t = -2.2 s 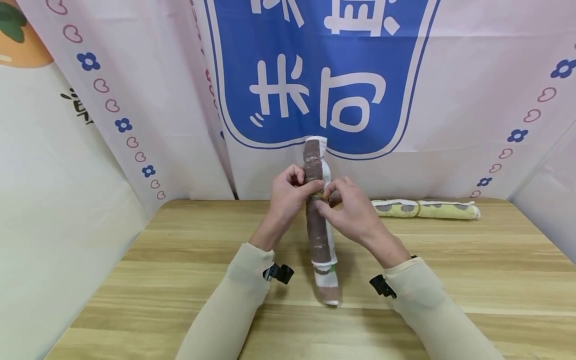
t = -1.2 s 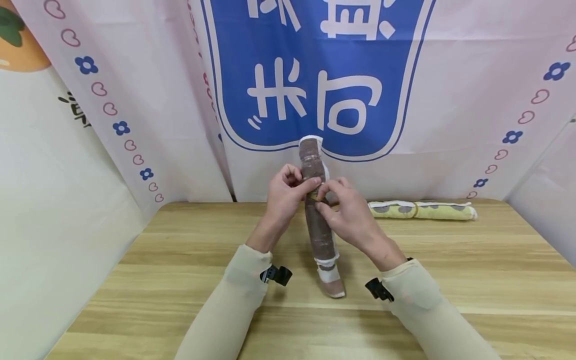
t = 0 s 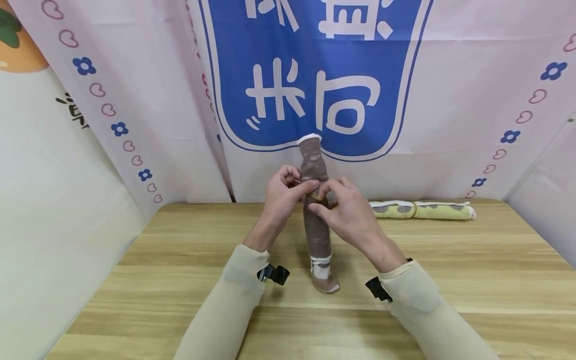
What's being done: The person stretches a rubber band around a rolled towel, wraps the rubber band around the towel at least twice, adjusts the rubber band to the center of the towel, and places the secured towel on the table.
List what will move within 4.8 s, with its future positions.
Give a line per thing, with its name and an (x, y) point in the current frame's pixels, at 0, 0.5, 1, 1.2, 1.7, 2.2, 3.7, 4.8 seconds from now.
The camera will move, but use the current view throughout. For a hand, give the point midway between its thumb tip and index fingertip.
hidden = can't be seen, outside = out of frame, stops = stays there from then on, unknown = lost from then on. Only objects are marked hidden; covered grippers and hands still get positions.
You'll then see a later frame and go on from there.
rolled brown towel: (316, 217) (318, 217) (321, 222) (320, 224) (317, 220) (321, 222) (321, 223) (324, 226)

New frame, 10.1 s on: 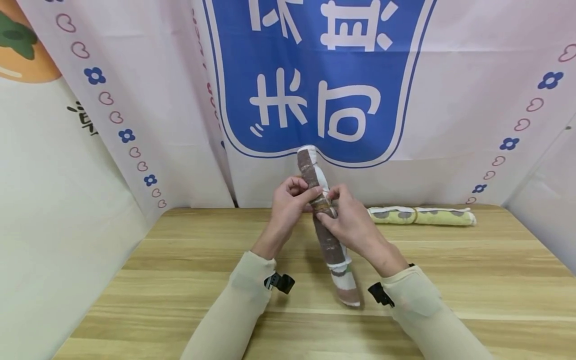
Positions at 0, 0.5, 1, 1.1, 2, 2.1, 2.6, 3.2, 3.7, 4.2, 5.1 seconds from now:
rolled brown towel: (328, 227) (322, 209) (320, 212) (321, 213) (325, 221) (326, 223) (324, 227) (326, 236) (325, 246) (326, 243) (351, 232)
yellow rubber band: (321, 207) (313, 197) (309, 200) (310, 200) (316, 217) (317, 219) (319, 225) (319, 235) (320, 245) (321, 241) (347, 231)
left hand: (305, 188) (293, 180) (289, 185) (289, 187) (275, 211) (274, 213) (280, 218) (293, 229) (291, 242) (293, 235) (313, 225)
right hand: (316, 206) (317, 210) (319, 219) (321, 220) (330, 228) (331, 229) (335, 232) (336, 236) (338, 248) (346, 246) (373, 235)

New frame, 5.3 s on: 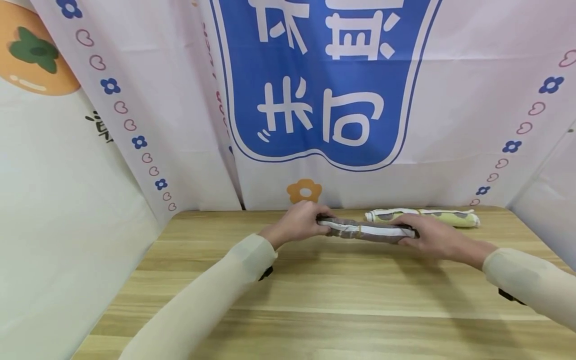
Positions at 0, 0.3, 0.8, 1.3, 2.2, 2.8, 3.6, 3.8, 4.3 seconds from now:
rolled brown towel: (364, 231) (374, 231) (389, 230) (399, 225) (413, 220) (423, 223) (428, 229) stops
yellow rubber band: (359, 231) (370, 231) (384, 230) (393, 225) (409, 221) (420, 223) (426, 229) stops
left hand: (326, 225) (335, 226) (347, 227) (356, 225) (368, 220) (378, 224) (384, 226) (384, 226) (377, 222)
right hand: (385, 235) (395, 234) (409, 229) (419, 225) (431, 221) (445, 222) (453, 225) (453, 226) (446, 220)

